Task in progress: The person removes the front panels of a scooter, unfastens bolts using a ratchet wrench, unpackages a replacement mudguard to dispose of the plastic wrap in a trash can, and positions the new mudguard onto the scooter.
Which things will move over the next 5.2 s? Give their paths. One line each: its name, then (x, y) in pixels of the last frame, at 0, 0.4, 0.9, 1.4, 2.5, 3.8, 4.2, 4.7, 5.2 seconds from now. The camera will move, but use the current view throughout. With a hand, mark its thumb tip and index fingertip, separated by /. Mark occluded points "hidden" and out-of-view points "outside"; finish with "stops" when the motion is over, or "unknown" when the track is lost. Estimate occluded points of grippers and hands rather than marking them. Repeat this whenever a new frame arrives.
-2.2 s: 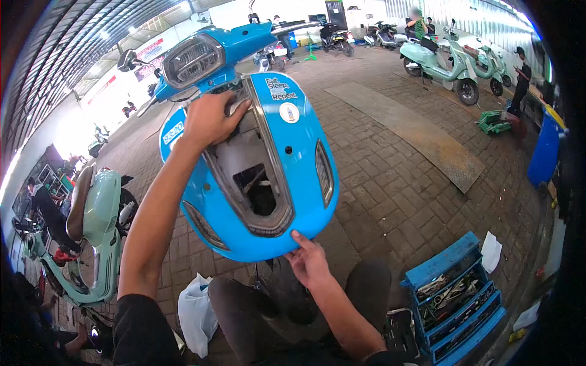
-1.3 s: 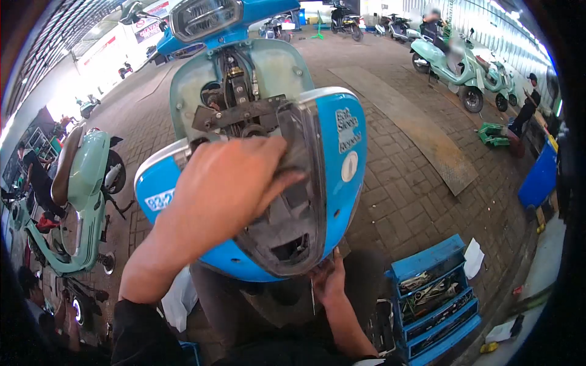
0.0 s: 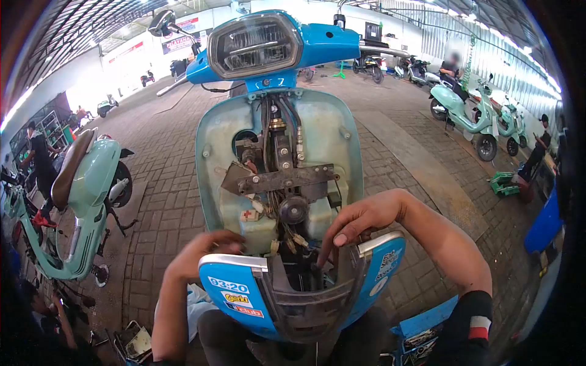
blue scooter front panel: (302, 295) (302, 295) (302, 295) (302, 295) (302, 295) (302, 295) (302, 295) (290, 296) (278, 325)
white wire connector: (274, 247) (274, 247) (260, 245) (252, 247) (252, 247) (233, 244) (264, 245) stops
left hand: (231, 243)/(235, 237) (251, 275)/(266, 261) (258, 236)/(270, 249) (250, 237)/(262, 249) (249, 238)/(263, 252) (234, 237)/(241, 251) (202, 257)/(209, 265) (197, 302)/(206, 292) (171, 333)/(182, 321)
right hand: (335, 241)/(325, 264) (311, 236)/(306, 242) (304, 234)/(300, 240) (305, 230)/(307, 239) (297, 246)/(289, 252) (319, 284)/(312, 282) (404, 255)/(373, 272) (382, 293)/(364, 283) (404, 306)/(380, 307)

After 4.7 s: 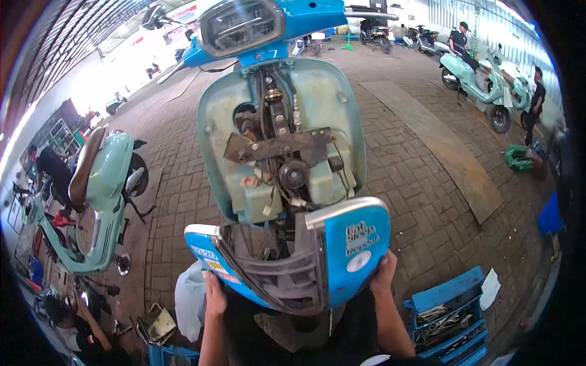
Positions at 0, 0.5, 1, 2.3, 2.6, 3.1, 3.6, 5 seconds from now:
blue scooter front panel: (293, 261) (281, 272) (282, 283) (519, 202) (478, 161) (420, 204) (405, 223) (404, 226)
left hand: (208, 274)/(218, 264) (180, 303)/(192, 291) outside/(132, 310) unknown
right hand: (386, 259)/(369, 250) (405, 274)/(383, 275) (488, 278)/(462, 242) unknown

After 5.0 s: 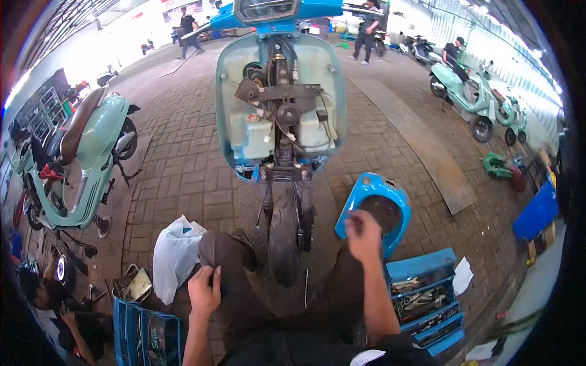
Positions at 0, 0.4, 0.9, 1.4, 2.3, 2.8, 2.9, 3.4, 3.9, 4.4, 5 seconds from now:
ratchet wrench: hidden hidden hidden hidden outside (393, 342) (409, 316) (328, 328) (418, 306) (312, 325) (318, 322)
chrome socket: hidden hidden hidden hidden hidden hidden hidden (309, 314) (253, 276) (283, 326) (292, 322)
scooter front wheel and fork: (285, 229) (287, 232) (297, 222) (310, 227) stops
left hand: (218, 271)/(210, 281) (216, 276)/(208, 284) (201, 261)/(191, 270) (240, 232)/(235, 230) (276, 242)/(267, 240) (331, 273)/(333, 266) (348, 281)/(361, 270) (285, 311)/(292, 305) (244, 280)/(242, 276) (289, 334)/(290, 323) (292, 328)/(298, 320)
right hand: (349, 223)/(350, 216) (293, 206)/(300, 205) (314, 200)/(319, 199) (398, 274)/(400, 271) outside (395, 350)/(393, 353) (411, 329)/(410, 329) (347, 328)/(338, 318) (427, 306)/(409, 298) (324, 333)/(321, 323) (323, 328)/(316, 319)

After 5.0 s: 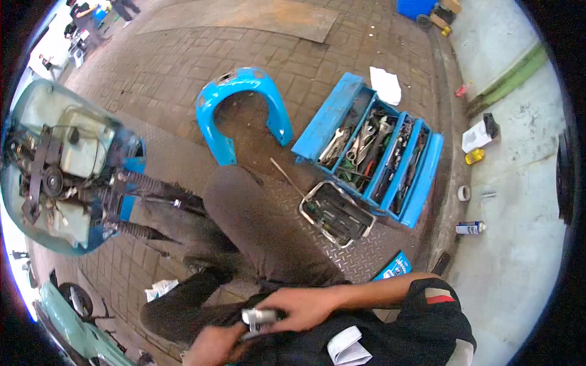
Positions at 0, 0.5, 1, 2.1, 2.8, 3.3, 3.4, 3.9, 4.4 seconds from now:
ratchet wrench: (261, 318) (274, 328) (395, 176) (107, 223) (112, 231) (107, 211) (110, 209) (95, 210) (98, 205)
chrome socket: (244, 338) (246, 346) hidden (104, 237) (108, 239) (96, 221) (98, 220) hidden hidden
left hand: (248, 343)/(247, 328) (224, 353)/(221, 340) (145, 329)/(132, 314) (91, 226)/(105, 221) (94, 234)/(104, 228) (97, 227)/(103, 224) (104, 223)/(113, 222) (115, 208)/(121, 211) (124, 197)/(126, 206)
right hand: (264, 333)/(255, 320) (285, 338)/(279, 327) (385, 173)/(389, 177) (110, 237)/(99, 217) (119, 238)/(107, 220) (121, 224)/(110, 209) (124, 221)/(114, 205) (109, 215)/(93, 203) (111, 207)/(93, 198)

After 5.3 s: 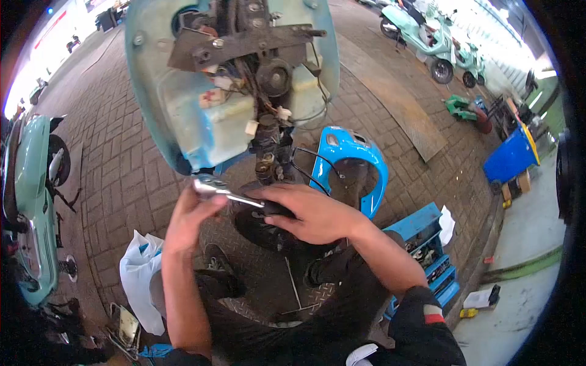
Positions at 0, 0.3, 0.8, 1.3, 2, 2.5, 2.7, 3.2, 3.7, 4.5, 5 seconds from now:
ratchet wrench: (245, 200) (229, 225) (248, 222) (236, 242) (239, 235) (241, 236) (232, 228) (240, 230) (238, 215) (261, 213) (299, 196)
black rubber wiring boot: hidden hidden hidden hidden hidden hidden (276, 137) (346, 81) (315, 18) stops
left hand: (221, 196)/(217, 187) (185, 182)/(191, 192) (226, 185)/(220, 201) (228, 209)/(219, 223) (236, 208)/(222, 220) (239, 211)/(226, 222) (240, 213)/(227, 219) (248, 217)/(235, 221) (254, 208)/(239, 209) (277, 206)/(259, 205) (257, 164)/(264, 163)
right hand: (269, 219)/(256, 194) (274, 154)/(287, 127) (266, 136)/(284, 121) (267, 144)/(273, 121) (265, 132)/(272, 114) (268, 117)/(284, 106) (285, 145)/(294, 124) (348, 95)/(361, 79) (325, 31)/(329, 16) (346, 58)/(354, 37) (316, 229)/(312, 196)

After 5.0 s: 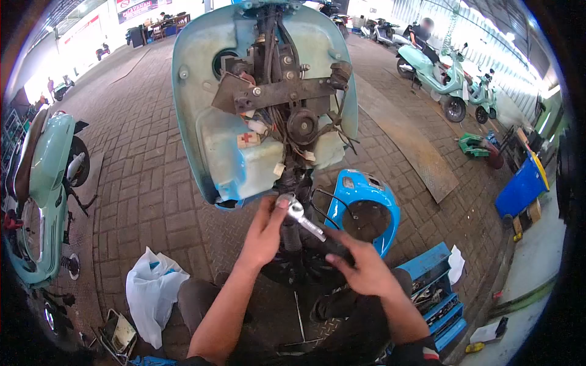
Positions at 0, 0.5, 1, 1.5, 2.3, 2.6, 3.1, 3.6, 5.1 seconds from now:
ratchet wrench: (317, 231) (318, 196) (311, 196) (322, 191) (318, 188) (322, 187) (321, 182) (310, 195) (335, 186)
left hand: (283, 201)/(288, 201) (289, 208)/(281, 192) (293, 207)/(284, 196) (293, 200)/(283, 189) (294, 192)/(284, 188) (297, 173)/(273, 174) (298, 176)/(272, 175) (286, 177)/(280, 172) (277, 179)/(273, 178)
right hand: (330, 260)/(329, 232) (337, 218)/(332, 195) (330, 223)/(327, 201) (344, 208)/(335, 186) (340, 199)/(337, 185) (342, 196)/(339, 181) (340, 189)/(337, 176) (330, 211)/(333, 202) (357, 199)/(360, 189)

